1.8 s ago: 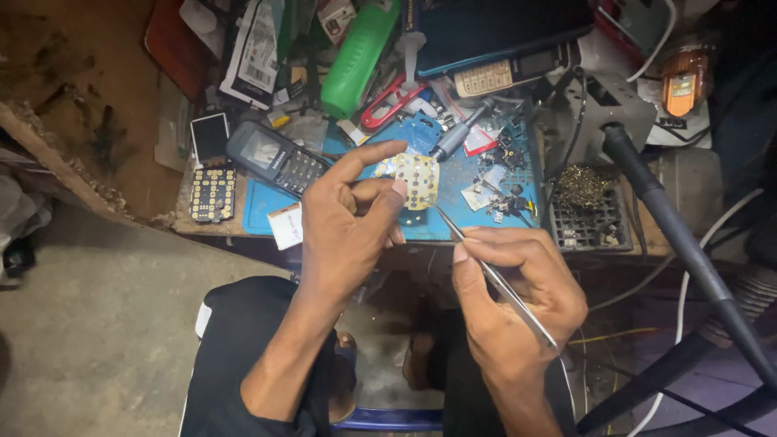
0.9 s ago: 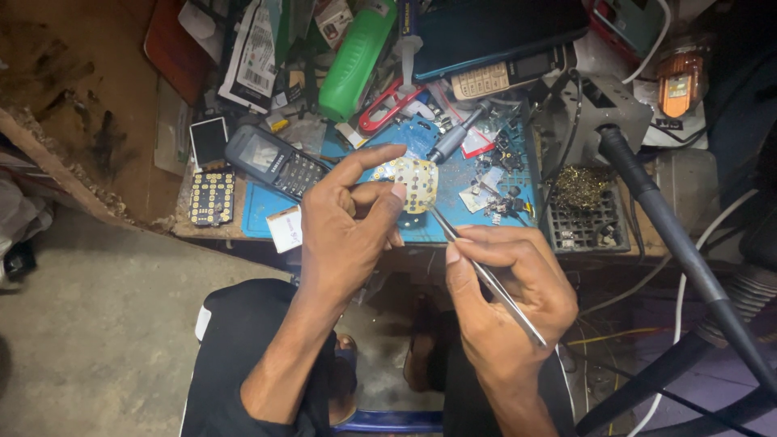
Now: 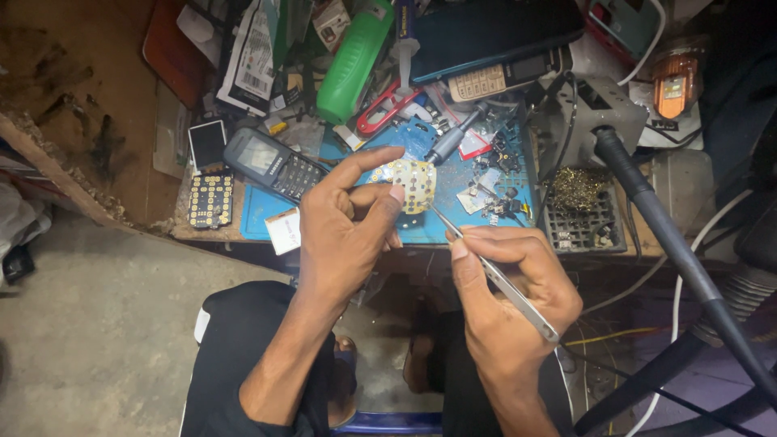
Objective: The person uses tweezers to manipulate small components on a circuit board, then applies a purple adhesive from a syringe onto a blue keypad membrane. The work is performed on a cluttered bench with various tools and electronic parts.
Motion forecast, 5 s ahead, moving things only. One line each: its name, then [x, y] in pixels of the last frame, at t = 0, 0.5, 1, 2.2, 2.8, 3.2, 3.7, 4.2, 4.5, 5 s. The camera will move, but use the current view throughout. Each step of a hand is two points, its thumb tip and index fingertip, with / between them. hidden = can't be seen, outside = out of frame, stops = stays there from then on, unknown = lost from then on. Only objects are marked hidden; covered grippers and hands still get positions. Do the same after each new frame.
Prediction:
white and yellow keypad dome sheet: [413, 186] [414, 184] [418, 186] [412, 189] [425, 200] [413, 192] stops
metal tweezers: [494, 273] [502, 268] [511, 263] [512, 261] [514, 265] [514, 263] [509, 270] [511, 268] [513, 267] [514, 259]
left hand: [403, 195]/[401, 153] [404, 192]/[400, 150] [406, 190]/[406, 165] [405, 196]/[397, 179] [424, 209]/[410, 189] [412, 200]/[403, 190] [414, 197]/[401, 185] [417, 200]/[404, 186] stops
right hand: [459, 245]/[470, 241] [470, 243]/[480, 240] [479, 242]/[491, 235] [483, 246]/[498, 239] [480, 245]/[493, 237] [486, 245]/[499, 239] [476, 247]/[488, 242] [479, 245]/[492, 240] [479, 245]/[492, 240] [485, 241]/[498, 236]

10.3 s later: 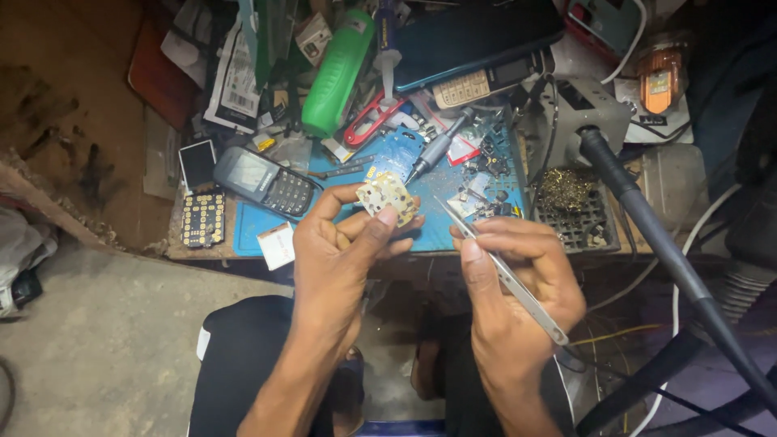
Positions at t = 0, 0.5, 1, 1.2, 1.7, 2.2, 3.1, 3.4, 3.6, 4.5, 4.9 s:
white and yellow keypad dome sheet: [387, 199] [405, 215] [412, 221] [413, 220] [416, 221] [361, 189] [363, 193] [363, 191] [366, 191] stops
metal tweezers: [500, 268] [483, 253] [486, 255] [487, 254] [487, 253] [484, 255] [467, 277] [465, 280] [470, 278] [479, 278] [474, 284]
left hand: [392, 211]/[383, 191] [403, 228]/[407, 214] [414, 235]/[419, 209] [413, 236]/[418, 212] [405, 238]/[409, 218] [351, 204]/[351, 188] [352, 206]/[352, 199] [350, 205]/[349, 195] [355, 204]/[351, 194] stops
right hand: [471, 244]/[484, 238] [441, 236]/[446, 218] [446, 235]/[447, 219] [447, 234]/[449, 218] [449, 233]/[451, 215] [452, 231]/[453, 218] [435, 265]/[439, 254] [433, 268]/[438, 258] [437, 267]/[443, 257] [444, 260]/[451, 251] [440, 268]/[446, 259]

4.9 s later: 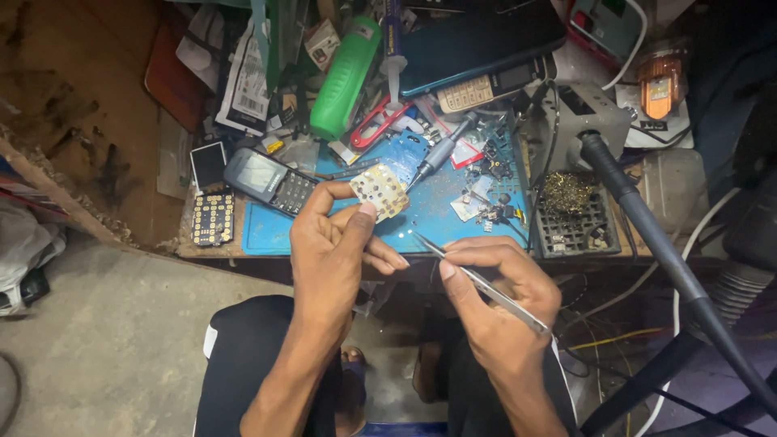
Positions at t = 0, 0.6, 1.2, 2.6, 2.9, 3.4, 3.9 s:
metal tweezers: [481, 283] [467, 283] stops
right hand: [447, 267]/[454, 258] [435, 273]/[439, 263] stops

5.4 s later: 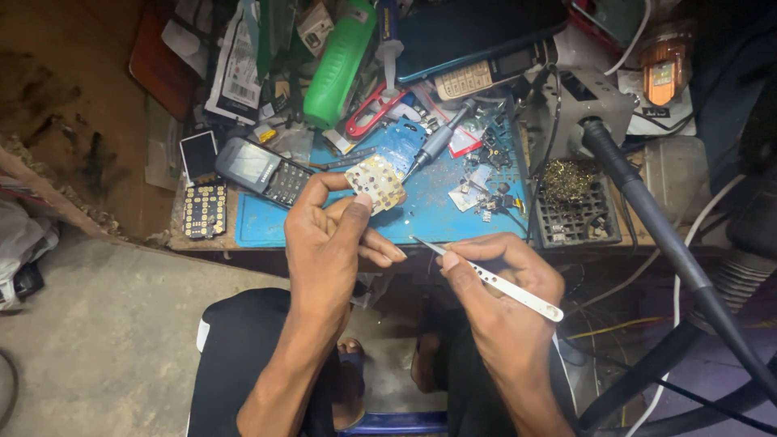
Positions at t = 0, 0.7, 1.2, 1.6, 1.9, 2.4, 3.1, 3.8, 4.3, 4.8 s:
metal tweezers: [488, 278] [490, 274] [494, 268] [493, 261] [493, 258] [492, 259] [491, 259] [474, 266] stops
right hand: [452, 259]/[456, 255] [454, 255]/[460, 251] [457, 250]/[458, 244] [456, 247]/[457, 243] [454, 245]/[456, 240] [454, 246]/[457, 240] [458, 239]/[467, 236] [434, 242]/[446, 238] [436, 245]/[448, 237] [434, 247]/[446, 243]

